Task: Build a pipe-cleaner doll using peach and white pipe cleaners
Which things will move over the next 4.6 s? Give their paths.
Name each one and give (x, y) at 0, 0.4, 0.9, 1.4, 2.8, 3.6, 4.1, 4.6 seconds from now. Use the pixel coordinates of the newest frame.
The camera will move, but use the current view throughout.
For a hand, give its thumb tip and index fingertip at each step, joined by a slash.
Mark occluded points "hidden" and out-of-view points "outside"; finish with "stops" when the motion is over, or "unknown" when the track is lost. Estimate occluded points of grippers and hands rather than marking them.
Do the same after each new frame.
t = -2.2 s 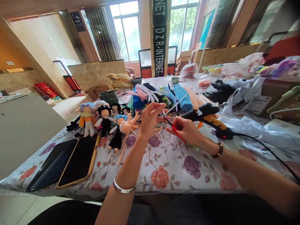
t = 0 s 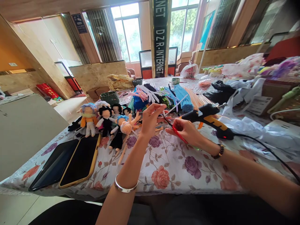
left hand: (167, 105)/(165, 109) (166, 106)/(165, 108) (167, 105)/(165, 108) (167, 105)/(164, 109) (167, 106)/(165, 108) (167, 106)/(166, 109) (165, 104)/(165, 106) (161, 104)/(161, 104)
right hand: (166, 131)/(176, 131) (166, 132)/(176, 131) (165, 133)/(175, 132) (165, 132)/(176, 131) (165, 132)/(176, 132) (165, 131)/(176, 131) (170, 125)/(176, 128) (168, 130)/(170, 133)

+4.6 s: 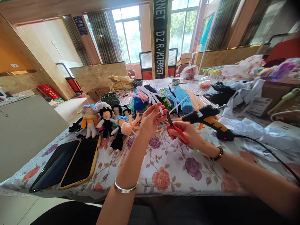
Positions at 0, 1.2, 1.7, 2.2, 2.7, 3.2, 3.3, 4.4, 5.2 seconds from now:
red-handled scissors: (175, 129) (174, 130) (174, 129) (174, 130) (183, 123) (185, 124) (185, 124) (177, 129) (177, 130)
short white pipe cleaner: (161, 111) (163, 111) (163, 112) (162, 112) (168, 115) (173, 114) (174, 114) (168, 111) (167, 111)
left hand: (161, 105)/(161, 105) (162, 106)/(160, 105) (161, 107)/(160, 103) (160, 107)/(160, 104) (168, 110)/(168, 110) (174, 112)/(176, 114) (175, 113)/(177, 115) (168, 106)/(168, 109) (169, 107)/(169, 109)
right hand: (168, 131)/(171, 134) (167, 131)/(172, 132) (166, 132)/(174, 133) (165, 132)/(174, 132) (171, 124)/(178, 121) (174, 122)/(185, 121) (174, 122)/(186, 121) (168, 129)/(176, 131) (167, 131)/(178, 132)

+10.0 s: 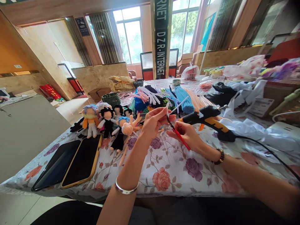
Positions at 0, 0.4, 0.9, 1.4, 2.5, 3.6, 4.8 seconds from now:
red-handled scissors: (177, 133) (177, 133) (176, 132) (169, 138) (171, 145) stops
short white pipe cleaner: (167, 112) (167, 112) (167, 113) (159, 110) (177, 117) (175, 118) (179, 114)
peach pipe-cleaner doll: (130, 128) (130, 128) (130, 128) (130, 128) (130, 128) (130, 128) (133, 121)
left hand: (169, 108)/(168, 111) (169, 108)/(169, 112) (170, 109)/(168, 112) (161, 106)/(160, 109) (178, 118)/(179, 116) (174, 119)/(176, 116) (134, 122)/(132, 119)
right hand: (166, 135)/(178, 134) (165, 135)/(178, 134) (165, 135)/(178, 134) (164, 143)/(172, 142) (185, 113)/(182, 116) (184, 114)/(180, 114) (179, 118)/(177, 117)

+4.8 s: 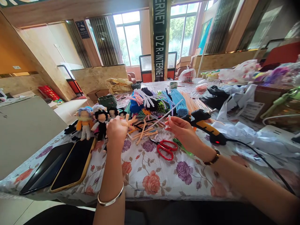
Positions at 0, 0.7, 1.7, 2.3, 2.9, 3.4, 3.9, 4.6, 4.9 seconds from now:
short white pipe cleaner: (170, 118) (167, 120) (164, 122) (163, 120) (151, 112) (154, 113) stops
peach pipe-cleaner doll: (127, 124) (142, 108) (157, 112) (148, 112) (152, 114) (156, 115) stops
left hand: (128, 125)/(125, 122) (146, 108)/(137, 106) (158, 115)/(154, 99) (155, 114)/(147, 107) (158, 115)/(149, 107) (161, 118)/(155, 108) (162, 117)/(157, 106) stops
right hand: (169, 122)/(168, 121) (168, 122)/(165, 123) (166, 125)/(164, 124) (164, 123)/(163, 123) (160, 115)/(161, 117) (162, 117)/(163, 119) (160, 119)/(162, 120) (162, 116)/(165, 119) (161, 117)/(165, 119)

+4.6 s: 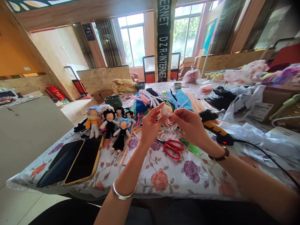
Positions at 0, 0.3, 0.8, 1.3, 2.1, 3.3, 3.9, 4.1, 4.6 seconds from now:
short white pipe cleaner: (165, 111) (164, 110) (165, 111) (164, 110) (165, 115) (177, 116) (171, 113) stops
peach pipe-cleaner doll: (167, 114) (167, 113) (167, 114) (167, 114) (169, 118) (181, 127) (177, 125) (177, 126) (174, 127)
left hand: (170, 116)/(166, 104) (170, 116)/(166, 104) (170, 116)/(166, 104) (169, 115)/(165, 105) (164, 111)/(163, 109) (182, 129)/(180, 107) (178, 124)/(174, 105) (178, 124)/(175, 105) (178, 126)/(173, 108)
right hand: (171, 115)/(173, 118) (170, 116)/(173, 118) (170, 116)/(172, 119) (168, 117)/(171, 120) (167, 121)/(167, 110) (178, 118)/(170, 107) (174, 116)/(177, 111) (174, 115)/(175, 111) (175, 114)/(176, 117)

